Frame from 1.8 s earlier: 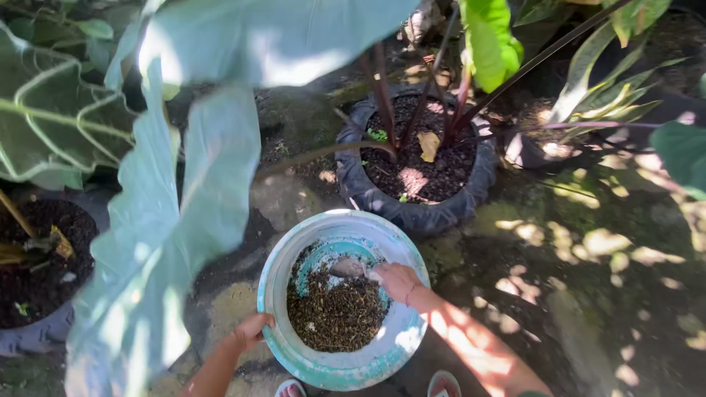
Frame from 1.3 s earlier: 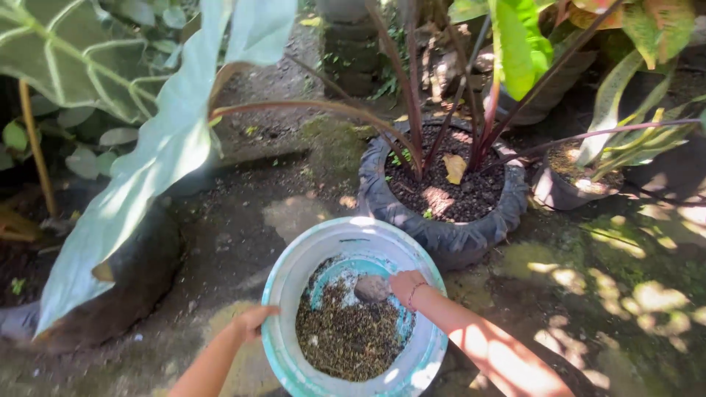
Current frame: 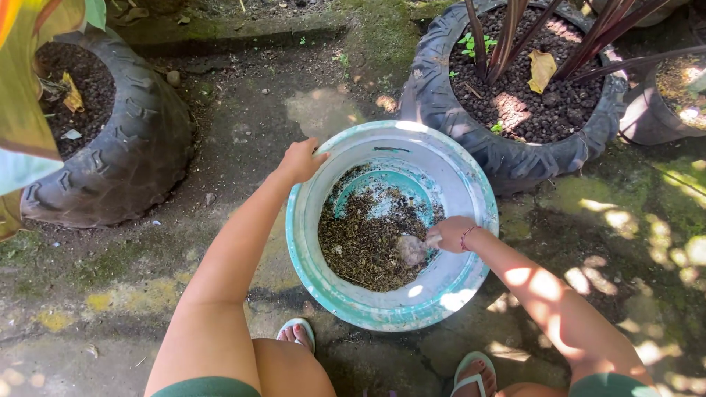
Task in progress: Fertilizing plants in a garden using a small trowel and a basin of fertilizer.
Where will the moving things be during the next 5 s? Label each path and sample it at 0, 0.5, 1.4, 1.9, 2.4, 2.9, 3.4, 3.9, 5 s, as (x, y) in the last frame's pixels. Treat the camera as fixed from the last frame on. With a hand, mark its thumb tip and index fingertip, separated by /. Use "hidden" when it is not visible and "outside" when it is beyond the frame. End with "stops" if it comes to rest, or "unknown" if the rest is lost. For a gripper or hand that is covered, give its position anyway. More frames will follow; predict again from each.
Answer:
small metal trowel: (419, 246) (418, 248) (418, 255) (420, 259) (427, 250) (413, 251) (419, 244) (415, 246) (541, 144)
left hand: (327, 155)/(316, 149) (382, 261)/(386, 250) (382, 225)/(385, 224) (372, 191)/(376, 194) (306, 148)/(285, 120) (316, 168)/(319, 155) (316, 168)/(321, 154) (317, 169)/(320, 152) (264, 173)/(262, 157)
right hand: (437, 246)/(427, 241) (434, 249)/(426, 240) (436, 255)/(424, 244) (438, 259)/(428, 249) (440, 252)/(436, 245) (430, 252)/(422, 252) (439, 247)/(426, 235) (443, 250)/(430, 237) (593, 168)/(576, 154)

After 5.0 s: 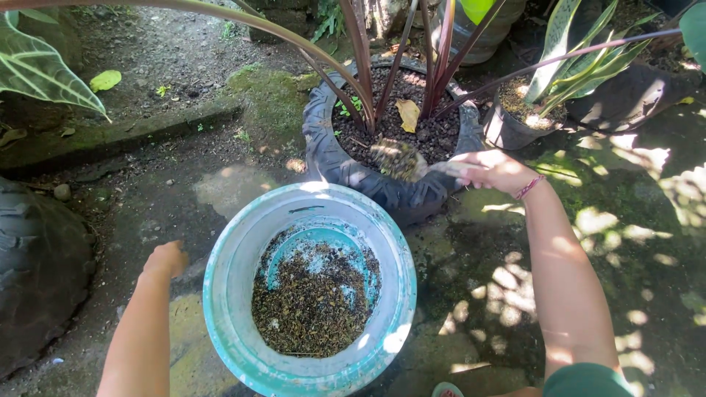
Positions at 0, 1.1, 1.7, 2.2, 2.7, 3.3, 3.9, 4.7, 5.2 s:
small metal trowel: (419, 167) (441, 147) (449, 150) (466, 155) (475, 145) (471, 136) (465, 139) (326, 274) (322, 294)
left hand: (187, 255)/(183, 240) (190, 258)/(189, 240) (190, 257)/(188, 242) (186, 258)/(186, 241) (185, 255)/(187, 239) (185, 255)/(186, 240) (194, 249)/(193, 241) (235, 211)/(238, 211) (230, 214)/(237, 217)
right hand: (461, 175)/(448, 167) (466, 155)/(463, 150) (475, 158)/(469, 159) (487, 156)/(482, 159) (491, 154)/(491, 153) (476, 155)/(482, 146) (485, 166)/(483, 158) (350, 278)/(338, 267) (343, 294)/(333, 286)

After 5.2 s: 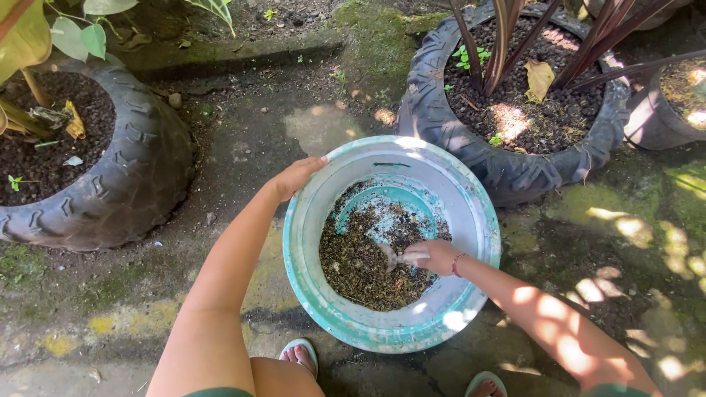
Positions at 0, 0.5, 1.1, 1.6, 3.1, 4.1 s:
small metal trowel: (393, 258) (395, 260) (422, 258) (491, 176) (550, 126) (572, 144)
left hand: (325, 159)/(328, 162) (325, 156)/(324, 160) (308, 154)/(315, 167) (302, 151)/(310, 162) (292, 152)/(302, 167) (290, 156)/(292, 169)
right hand: (415, 264)/(405, 253) (428, 260)/(417, 247) (458, 263)/(442, 245) (549, 195)/(529, 178) (584, 143)/(576, 139) (609, 162)/(605, 166)

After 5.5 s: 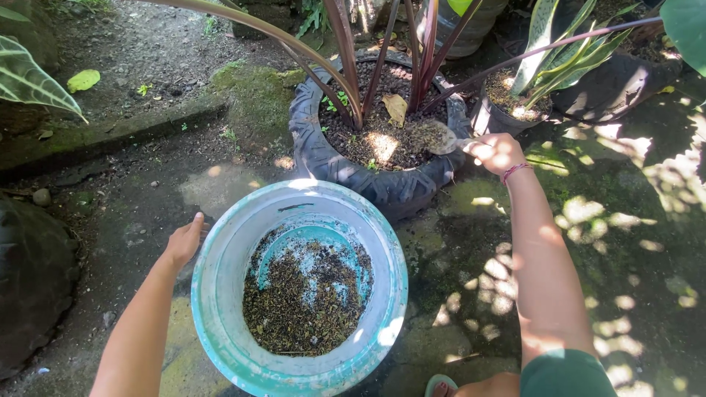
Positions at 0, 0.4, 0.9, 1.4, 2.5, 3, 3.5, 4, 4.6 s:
small metal trowel: (449, 141) (467, 134) (469, 126) (475, 127) (324, 234) (311, 280) (315, 281) (327, 283) (328, 278)
left hand: (201, 213)/(208, 227) (203, 213)/(210, 227) (202, 213)/(209, 227) (203, 214)/(211, 226) (228, 202)/(236, 207) (233, 208)/(239, 210) (226, 205)/(237, 211) (221, 208)/(228, 214) (210, 199)/(222, 206)
right hand: (467, 148)/(468, 149) (482, 140)/(483, 144) (477, 134)/(484, 133) (479, 138)/(488, 134) (350, 240)/(339, 225) (340, 281)/(326, 278) (336, 283)/(335, 277) (356, 280)/(350, 274) (359, 275)/(354, 268)

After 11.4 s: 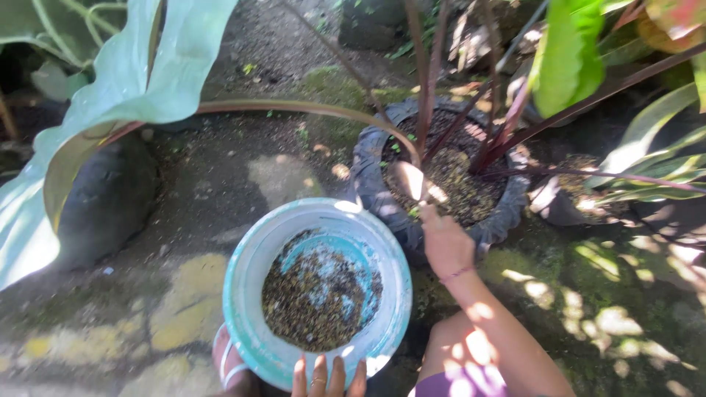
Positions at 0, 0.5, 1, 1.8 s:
small metal trowel: (416, 187) (328, 254) (313, 284) (323, 291)
right hand: (428, 226)/(431, 208) (349, 271)/(344, 258) (333, 299)/(325, 283) (339, 302)/(339, 289)

